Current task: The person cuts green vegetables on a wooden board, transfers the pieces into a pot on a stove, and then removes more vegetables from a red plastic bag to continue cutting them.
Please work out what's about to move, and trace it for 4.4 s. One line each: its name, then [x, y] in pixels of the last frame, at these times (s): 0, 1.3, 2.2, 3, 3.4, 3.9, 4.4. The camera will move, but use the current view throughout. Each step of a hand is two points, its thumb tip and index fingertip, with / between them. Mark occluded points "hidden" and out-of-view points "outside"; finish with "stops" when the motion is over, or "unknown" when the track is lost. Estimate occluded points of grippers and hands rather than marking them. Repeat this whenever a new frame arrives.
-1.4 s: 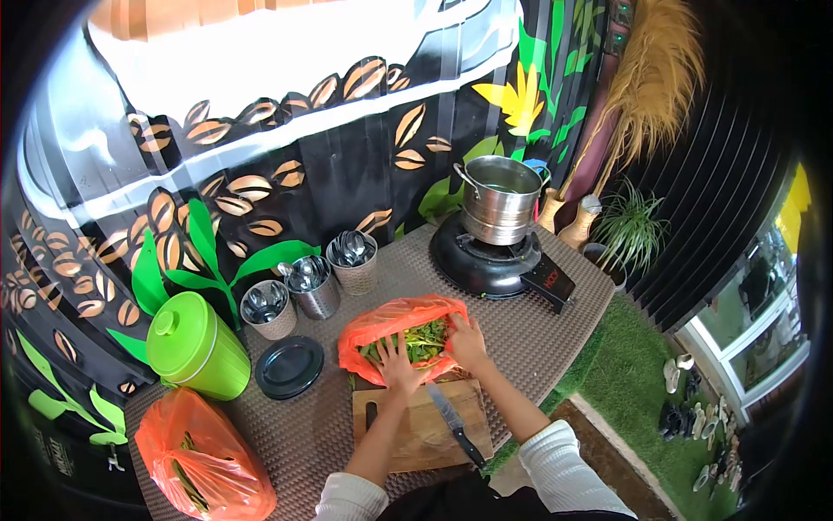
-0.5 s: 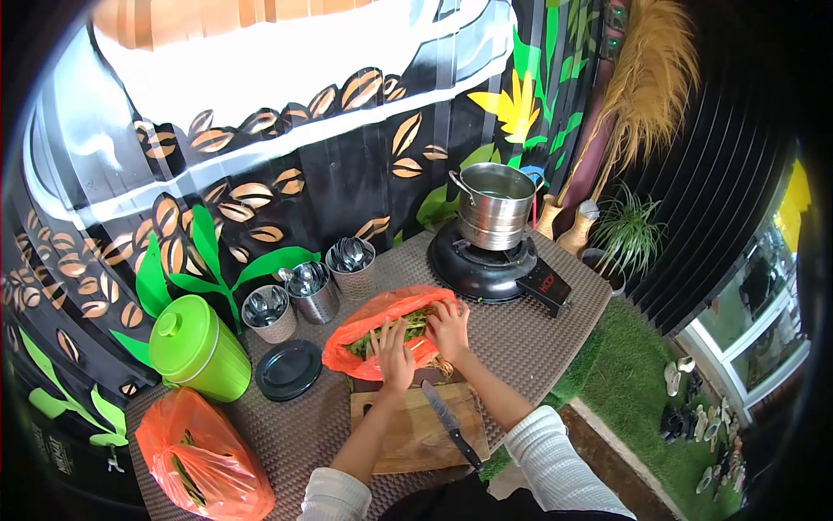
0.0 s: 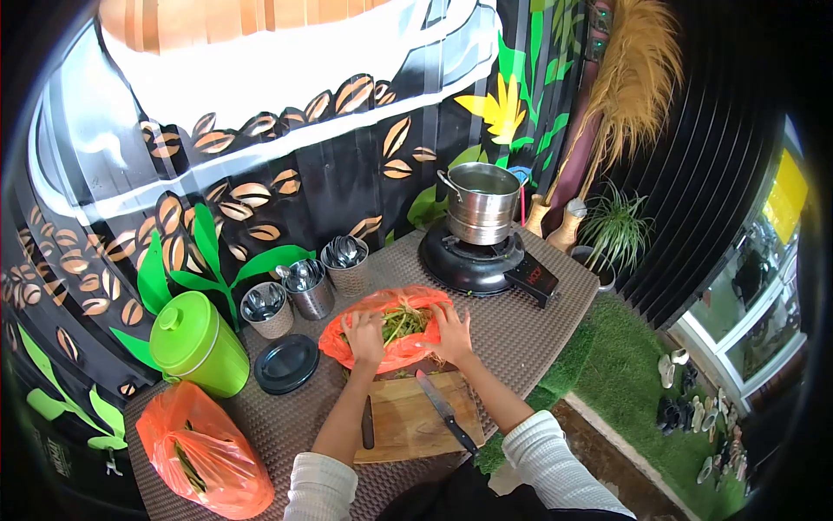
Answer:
black-handled kitchen knife: [445, 413] [456, 413] [474, 436] [456, 450] [448, 449] [453, 450] [461, 444]
bunch of leafy green stalks: [377, 328] [396, 427] [411, 425] [402, 435] stops
left hand: [381, 318]/[381, 312] [414, 397]/[413, 391] [406, 417]/[389, 417] [407, 426]/[404, 424] [409, 431]/[406, 429] stops
right hand: [419, 341]/[434, 302] [465, 429]/[475, 422] [488, 449]/[494, 443] [474, 474]/[481, 464] [465, 473]/[471, 464] [469, 470]/[478, 462] [484, 457]/[490, 448]

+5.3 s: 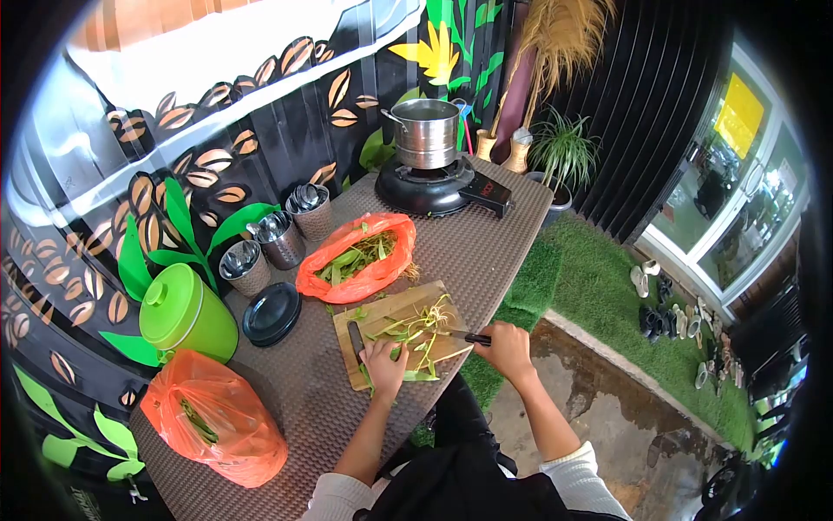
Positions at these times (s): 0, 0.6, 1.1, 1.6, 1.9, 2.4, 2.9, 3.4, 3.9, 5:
black-handled kitchen knife: [461, 335] [463, 336] [453, 335] [444, 301] [427, 324] [441, 305] [450, 284] [468, 301] [443, 345] [439, 359]
bunch of leafy green stalks: [396, 350] [394, 350] [394, 351] [395, 356] [395, 355] [398, 350] [399, 350] [390, 348] [389, 353] [382, 362]
left hand: [405, 343]/[397, 345] [401, 341]/[393, 342] [404, 344]/[399, 339] [405, 345]/[400, 341] [406, 345]/[400, 341] [406, 343]/[400, 340] [405, 344]/[400, 341] [397, 336]/[390, 331] [398, 337]/[390, 336] [414, 337]/[410, 331]
right hand: [478, 342]/[485, 336] [479, 345]/[485, 338] [472, 340]/[478, 330] [462, 308]/[468, 300] [451, 323]/[453, 313] [460, 303]/[464, 301] [469, 290]/[474, 288] [487, 308]/[494, 305] [462, 365]/[470, 361] [452, 383]/[462, 378]

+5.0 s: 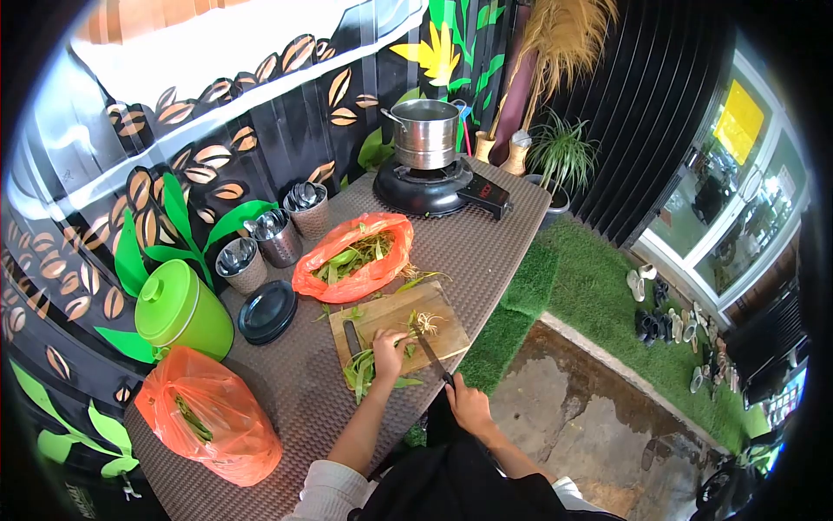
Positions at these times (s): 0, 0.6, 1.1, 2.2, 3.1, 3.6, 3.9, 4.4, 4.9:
black-handled kitchen knife: [435, 359] [421, 339] [437, 337] [444, 337] [434, 351] [433, 357] [433, 347] [445, 305] [447, 306]
bunch of leafy green stalks: [377, 362] [376, 360] [363, 361] [373, 351] [379, 353] [379, 354] [378, 354] [380, 344] [371, 350]
left hand: [410, 338]/[406, 331] [408, 336]/[408, 332] [401, 338]/[400, 333] [385, 326]/[383, 317] [384, 322]/[378, 315] [391, 330]/[386, 329] [397, 321]/[391, 320] [394, 301]/[389, 300] [378, 317]/[374, 316]
right hand: [448, 384]/[458, 379] [430, 359]/[440, 353] [460, 348]/[466, 340] [463, 343]/[471, 338] [451, 366]/[459, 359] [447, 370]/[455, 365] [448, 362]/[456, 354] [454, 317]/[462, 311] [466, 311]/[472, 308]

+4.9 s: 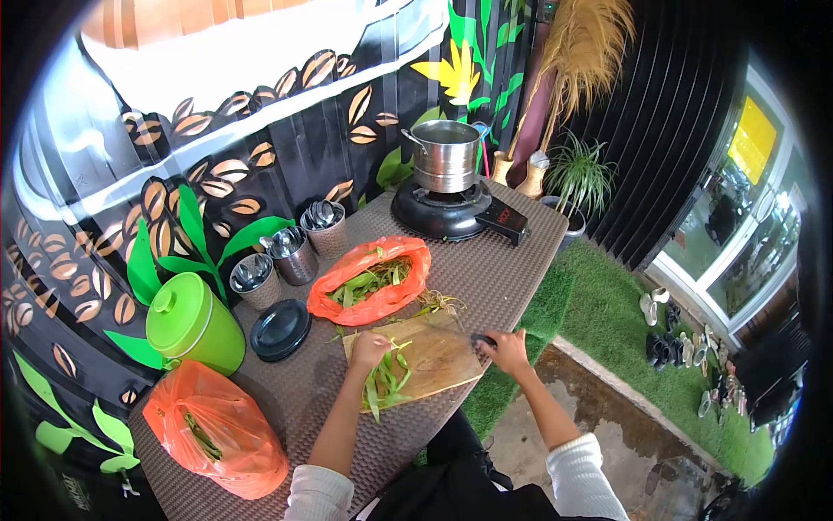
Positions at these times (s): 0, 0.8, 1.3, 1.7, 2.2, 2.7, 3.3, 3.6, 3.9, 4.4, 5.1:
black-handled kitchen knife: [462, 335] [441, 361] [435, 357] [441, 347] [434, 353] [440, 357] [446, 350] [434, 353] [431, 350] [432, 342] [442, 380]
left hand: [392, 342]/[388, 341] [418, 349]/[420, 348] [431, 362]/[434, 358] [433, 369]/[435, 354] [426, 358]/[436, 356] [434, 360]/[435, 358] [437, 358]/[440, 354] [429, 353]/[437, 351] [433, 350]/[442, 347] [415, 350]/[414, 348] [409, 340]/[405, 337]
right hand: [481, 341]/[487, 338] [453, 382]/[456, 376] [450, 374]/[456, 365] [454, 368]/[448, 353] [450, 377]/[447, 361] [451, 378]/[444, 371] [454, 369]/[448, 358] [448, 372]/[445, 364] [447, 369]/[445, 360] [441, 363]/[445, 364] [466, 394]/[464, 383]

